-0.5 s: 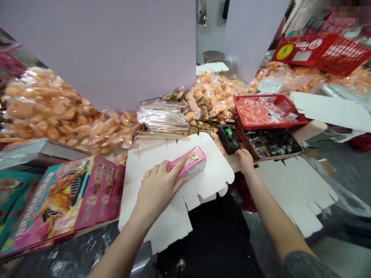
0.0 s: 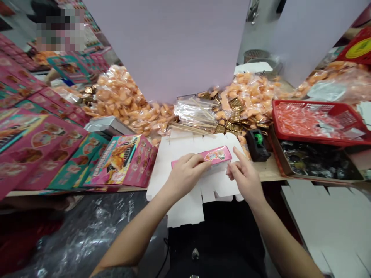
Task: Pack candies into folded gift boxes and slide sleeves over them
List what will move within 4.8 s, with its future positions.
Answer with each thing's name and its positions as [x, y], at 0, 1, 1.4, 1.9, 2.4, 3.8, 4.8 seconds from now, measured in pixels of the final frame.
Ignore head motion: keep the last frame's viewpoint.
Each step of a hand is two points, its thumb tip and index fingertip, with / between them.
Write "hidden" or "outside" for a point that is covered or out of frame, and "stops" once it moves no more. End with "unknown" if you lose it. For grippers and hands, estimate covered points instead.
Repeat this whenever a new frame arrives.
pink printed candy box: [203, 161] [200, 160] [205, 159] [206, 161] [205, 161] [107, 156] [114, 155]
left hand: [205, 167]/[210, 164] [212, 164]/[211, 152] [198, 166]/[201, 149] [185, 172]/[191, 170] [185, 178]/[190, 168] [131, 181]/[108, 172] [127, 216]/[123, 205]
right hand: [231, 164]/[234, 150] [268, 157]/[274, 152] [268, 146]/[268, 151] [242, 169]/[240, 162] [191, 168]/[207, 153] [188, 220]/[185, 202] [191, 221]/[187, 206]

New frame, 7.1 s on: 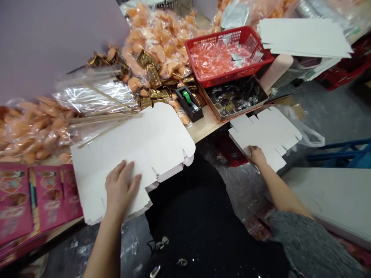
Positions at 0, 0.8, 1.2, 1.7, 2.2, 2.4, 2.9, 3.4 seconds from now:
bunch of flat white box blanks: [268, 137] hidden hidden [278, 130] [276, 170] hidden [122, 184] [96, 181]
left hand: [138, 174]/[133, 163] [139, 177]/[133, 166] [143, 176]/[137, 165] [169, 173]/[170, 164] [282, 194]/[274, 179] [160, 197]/[176, 165] [91, 192]/[89, 185] [78, 196]/[91, 184]

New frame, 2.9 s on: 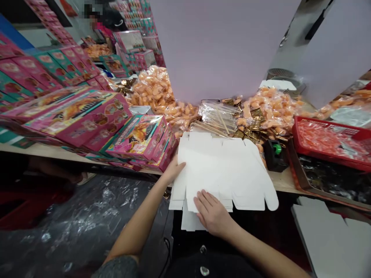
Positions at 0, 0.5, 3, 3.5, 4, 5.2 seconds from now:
bunch of flat white box blanks: [226, 174] [233, 159] [200, 170] stops
left hand: [188, 161]/[185, 156] [191, 160]/[189, 156] [207, 137]/[208, 141] [215, 147]/[212, 144] [207, 155]/[212, 147] [217, 182]/[210, 173]
right hand: [197, 211]/[194, 197] [223, 186]/[221, 177] unknown

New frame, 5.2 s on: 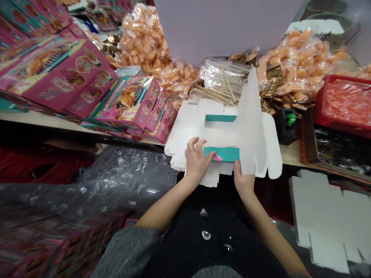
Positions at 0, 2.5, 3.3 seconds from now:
white and teal folding gift box: [226, 141] [216, 135] [214, 131]
left hand: [214, 153]/[207, 145] [153, 62]/[144, 62] outside
right hand: [238, 162]/[240, 156] [224, 149]/[218, 146] [222, 148]/[218, 147]

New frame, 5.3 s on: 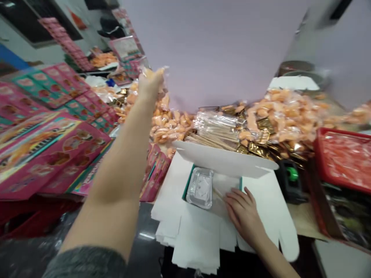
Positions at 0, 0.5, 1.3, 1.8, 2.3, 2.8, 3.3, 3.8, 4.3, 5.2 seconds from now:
gold sauce packet: hidden [273, 131] [202, 185] [208, 186] stops
wrapped black round candy: hidden hidden hidden hidden outside [225, 193] stops
small red candy packet: hidden hidden hidden hidden hidden hidden hidden outside outside [231, 187]
wrapped orange candy: [148, 73] [157, 179] [157, 186] [201, 174] [195, 176] [204, 174] [206, 173] [205, 173] [206, 172] [189, 191]
wrapped orange candy: [159, 74] [165, 178] [164, 181] [208, 174] [203, 175] [212, 175] [213, 173] [212, 173] [213, 172] [200, 191]
left hand: [166, 74]/[168, 76] [167, 186]/[163, 170] [165, 186]/[169, 179] [210, 179]/[210, 172] [205, 179]/[204, 172] [213, 178]/[211, 172] [216, 176]/[213, 171] [214, 177]/[211, 170] [214, 176]/[210, 168] [205, 200]/[197, 178]
right hand: [231, 204]/[224, 199] [275, 128]/[277, 132] [198, 196]/[197, 188] [325, 219]/[316, 211] [352, 214]/[360, 203] [319, 191]/[310, 184] outside outside outside [243, 212]/[234, 194]

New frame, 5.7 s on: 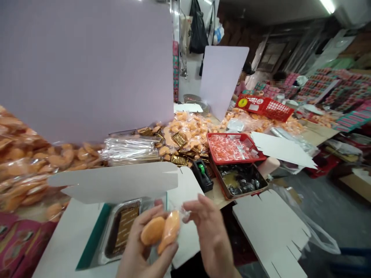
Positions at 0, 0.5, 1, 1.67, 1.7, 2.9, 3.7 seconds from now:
wrapped orange candy: [153, 231] hidden hidden [159, 267] [160, 272] [140, 264] [86, 265]
wrapped orange candy: [170, 230] [188, 270] [171, 275] [178, 264] [179, 268] [160, 267] [142, 224]
right hand: [212, 255]/[195, 202] [202, 266]/[194, 251] [187, 267]/[188, 239] [182, 271]/[181, 232] [179, 270]/[176, 238] [149, 244]/[149, 245] [148, 212]/[149, 208]

